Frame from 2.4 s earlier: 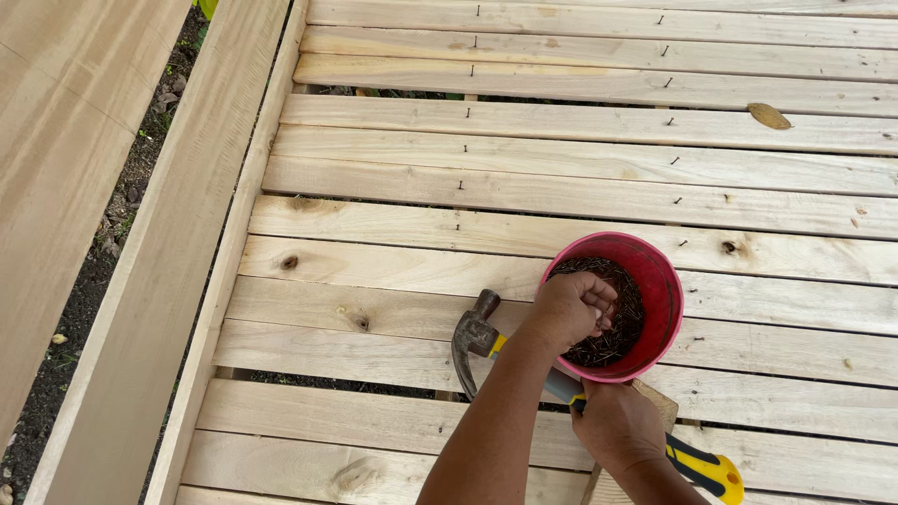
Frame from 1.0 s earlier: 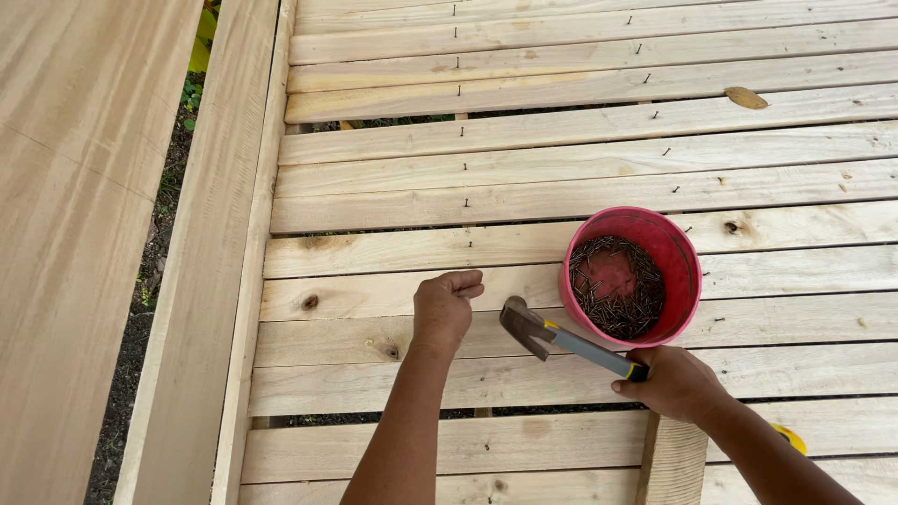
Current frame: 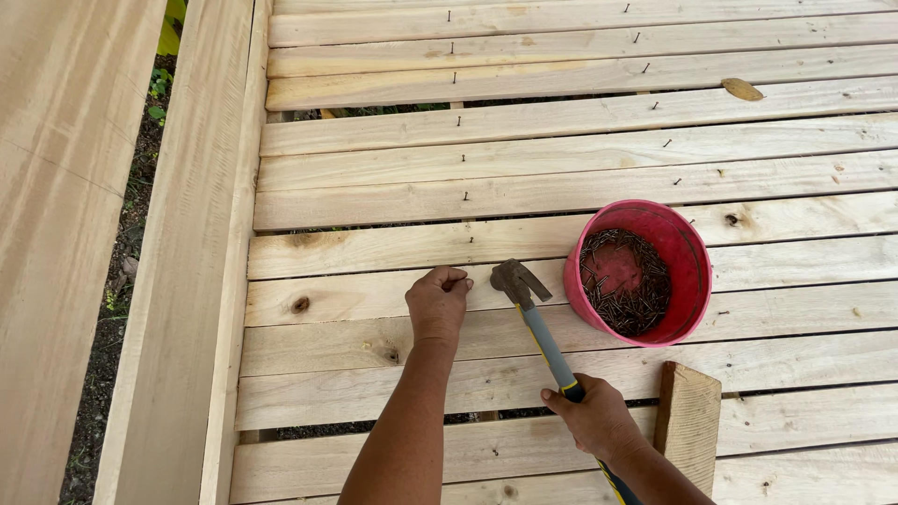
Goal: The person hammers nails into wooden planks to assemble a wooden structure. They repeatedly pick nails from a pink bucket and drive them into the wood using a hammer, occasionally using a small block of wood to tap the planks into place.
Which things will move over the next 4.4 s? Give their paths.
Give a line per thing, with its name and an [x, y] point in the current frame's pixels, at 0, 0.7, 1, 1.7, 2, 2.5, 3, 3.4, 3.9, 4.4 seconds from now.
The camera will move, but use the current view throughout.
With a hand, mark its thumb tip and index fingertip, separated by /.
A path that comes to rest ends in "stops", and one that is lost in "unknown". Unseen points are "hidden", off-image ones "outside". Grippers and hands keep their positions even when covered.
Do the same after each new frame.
claw hammer with grey and yellow handle: [544, 341] [541, 341] [543, 343] [535, 340] [538, 339] [548, 339] [535, 336] [537, 334] [534, 339] [528, 328]
left hand: [470, 282]/[467, 279] [479, 285]/[477, 289] [478, 284]/[475, 287] [477, 286]/[469, 290] [479, 286]/[473, 291] [482, 288]/[476, 293] [478, 294]/[471, 287] [453, 297]/[456, 299] stops

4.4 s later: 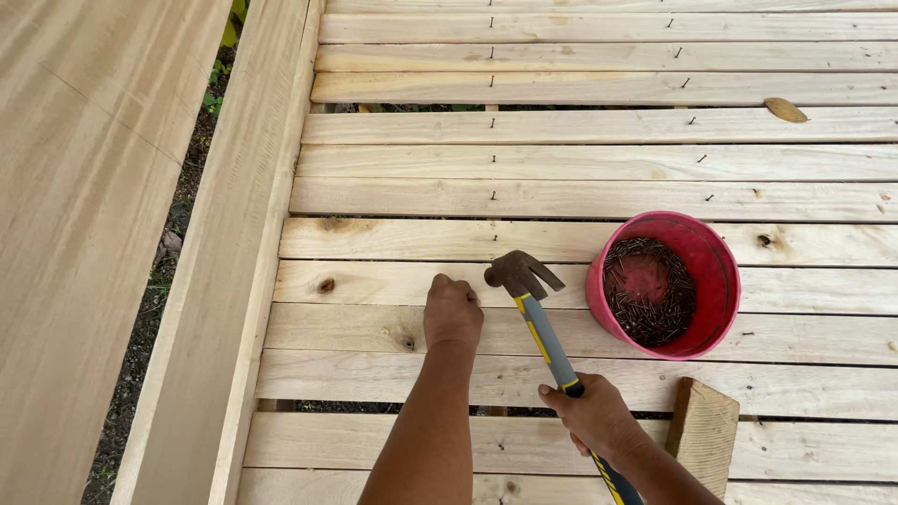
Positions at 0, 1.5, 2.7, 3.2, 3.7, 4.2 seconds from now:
claw hammer with grey and yellow handle: [544, 334] [563, 302] [581, 331] [569, 362] [570, 375] [559, 385]
small metal nail: hidden [670, 285] [488, 321] [498, 328] stops
left hand: [471, 298]/[471, 301] [658, 280]/[649, 279] [488, 319]/[488, 321] [496, 326]/[495, 326] stops
right hand: [539, 391]/[563, 413] [582, 366]/[600, 370] [575, 393]/[599, 413] [568, 423]/[591, 445] [569, 434]/[593, 457] [559, 446]/[587, 468]

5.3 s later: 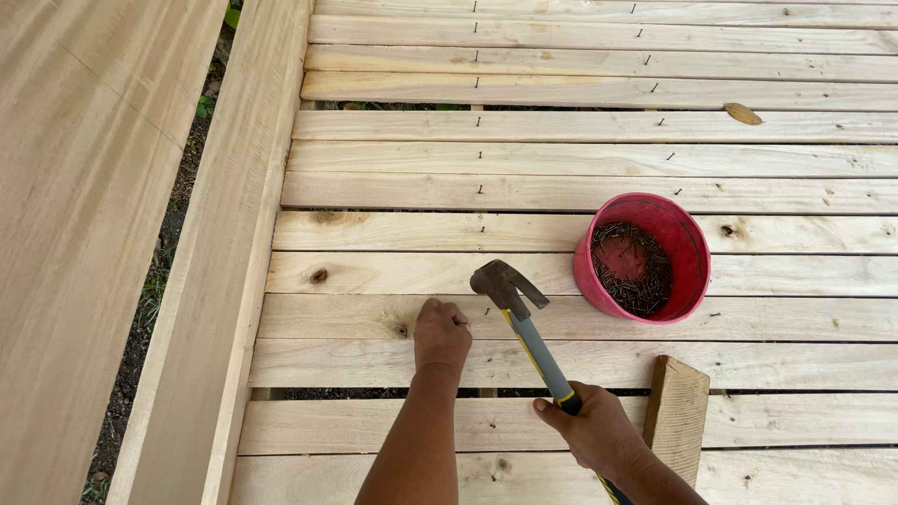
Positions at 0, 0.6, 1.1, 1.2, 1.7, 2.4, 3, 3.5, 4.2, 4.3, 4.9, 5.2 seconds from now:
claw hammer with grey and yellow handle: [537, 349] [542, 368] [538, 371] [539, 366] [603, 365] [595, 376] [611, 390] [606, 387] [603, 378] [601, 377] [610, 391] [612, 390]
left hand: [463, 324]/[464, 328] [463, 328]/[463, 329] [458, 328]/[459, 331] [458, 330]/[457, 331] [474, 280]/[470, 285] [591, 303]/[594, 305] [603, 309]/[603, 311] [614, 296]/[617, 294] [608, 281]/[615, 280] [610, 279]/[616, 279] [605, 318]/[605, 317] [609, 315]/[609, 319]
right hand: [537, 404]/[562, 425] [534, 418]/[549, 429] [534, 427]/[555, 438] [541, 421]/[557, 439] [623, 407]/[640, 418] [621, 407]/[632, 409] [623, 410]/[634, 413] stops

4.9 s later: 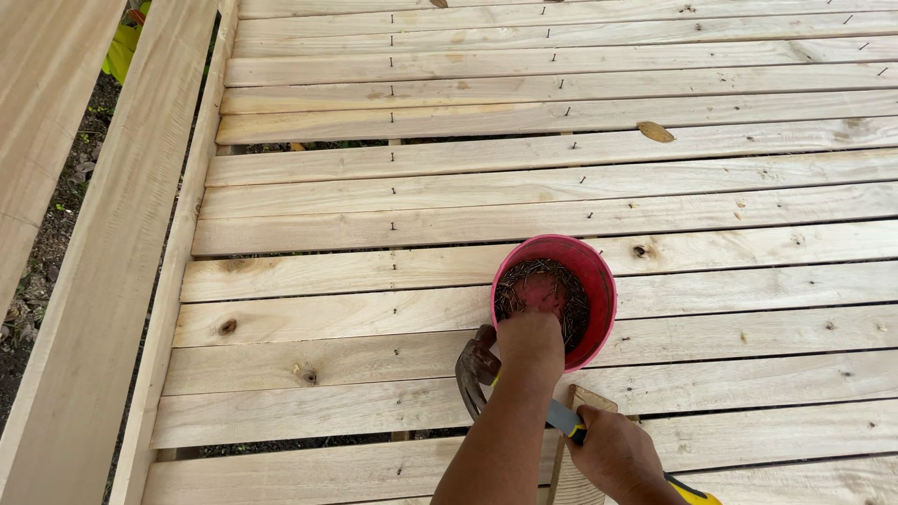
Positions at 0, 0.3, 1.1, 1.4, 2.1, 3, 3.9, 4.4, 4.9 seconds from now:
claw hammer with grey and yellow handle: [554, 412] [555, 412] [548, 401] [548, 388] [448, 410] [374, 491] outside outside outside
small metal nail: hidden hidden [546, 305] [542, 305] [328, 334] outside outside outside outside
left hand: [546, 338]/[548, 336] [550, 335]/[551, 339] [542, 308]/[549, 298] [541, 306]/[544, 294] [328, 334]/[326, 326] outside outside outside outside
right hand: [569, 435]/[579, 432] [569, 434]/[579, 432] [569, 429]/[581, 431] [572, 418]/[588, 426] [457, 462]/[488, 462] outside outside outside outside

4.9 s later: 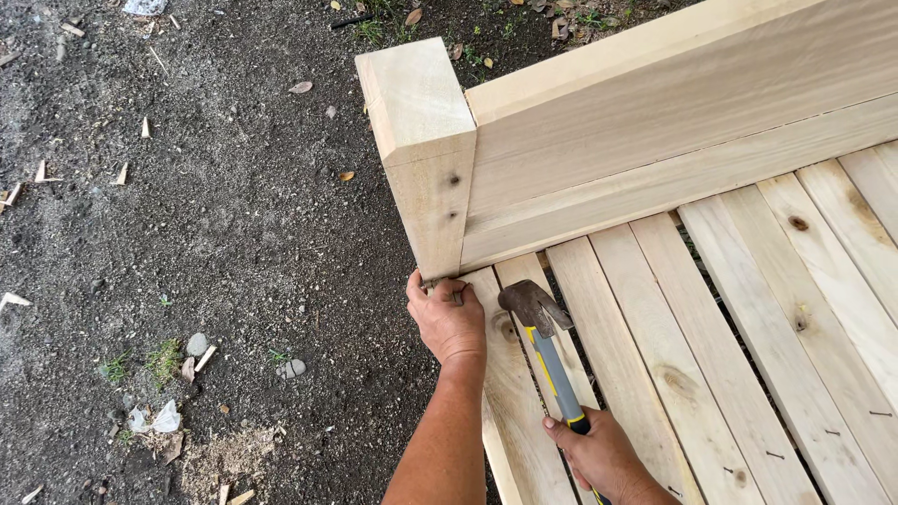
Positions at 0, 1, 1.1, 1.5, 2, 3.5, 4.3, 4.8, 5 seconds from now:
claw hammer with grey and yellow handle: [553, 370] [557, 372] [557, 371] [560, 366] [552, 359] [534, 344] [540, 355] [591, 363] [659, 390]
left hand: [468, 287]/[464, 287] [478, 285]/[474, 283] [479, 283]/[475, 285] [484, 288]/[477, 287] [483, 289]/[475, 287] [474, 311]/[472, 310] [474, 311]/[472, 308] [519, 325]/[503, 292] [584, 334]/[583, 307]
right hand: [545, 421]/[562, 444] [548, 425]/[571, 447] [551, 422]/[572, 447] [549, 432]/[571, 446] [545, 413]/[564, 423] [526, 412]/[539, 429] [520, 412]/[532, 429] [561, 418]/[573, 439] [620, 432]/[626, 448]

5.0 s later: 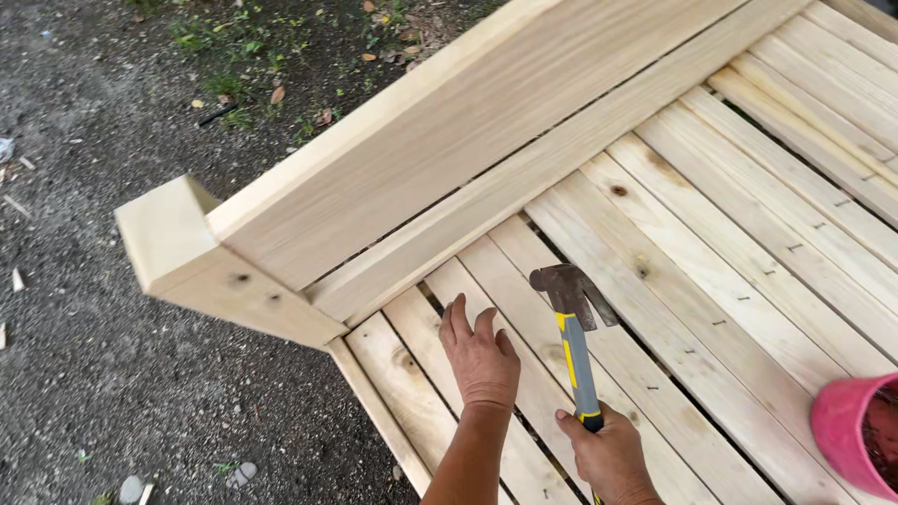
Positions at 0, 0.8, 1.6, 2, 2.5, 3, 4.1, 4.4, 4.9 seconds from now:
claw hammer with grey and yellow handle: [578, 362] [837, 433] [887, 461] [886, 465] [845, 422] [646, 341] [508, 352] [495, 351] [472, 343]
small metal nail: hidden hidden hidden hidden [800, 383] [563, 289] [411, 304] stops
left hand: [499, 336]/[491, 312] [800, 400]/[807, 399] [795, 438]/[793, 436] [828, 426]/[837, 430] [789, 383]/[793, 371] [560, 291]/[559, 287] [414, 301]/[412, 299] stops
right hand: [558, 412]/[568, 425] [784, 466]/[785, 491] [827, 485]/outside [825, 487]/outside [789, 455]/[793, 484] [626, 387]/[639, 407] [517, 407]/[535, 419] [499, 407]/[517, 418] [487, 398]/[503, 399]

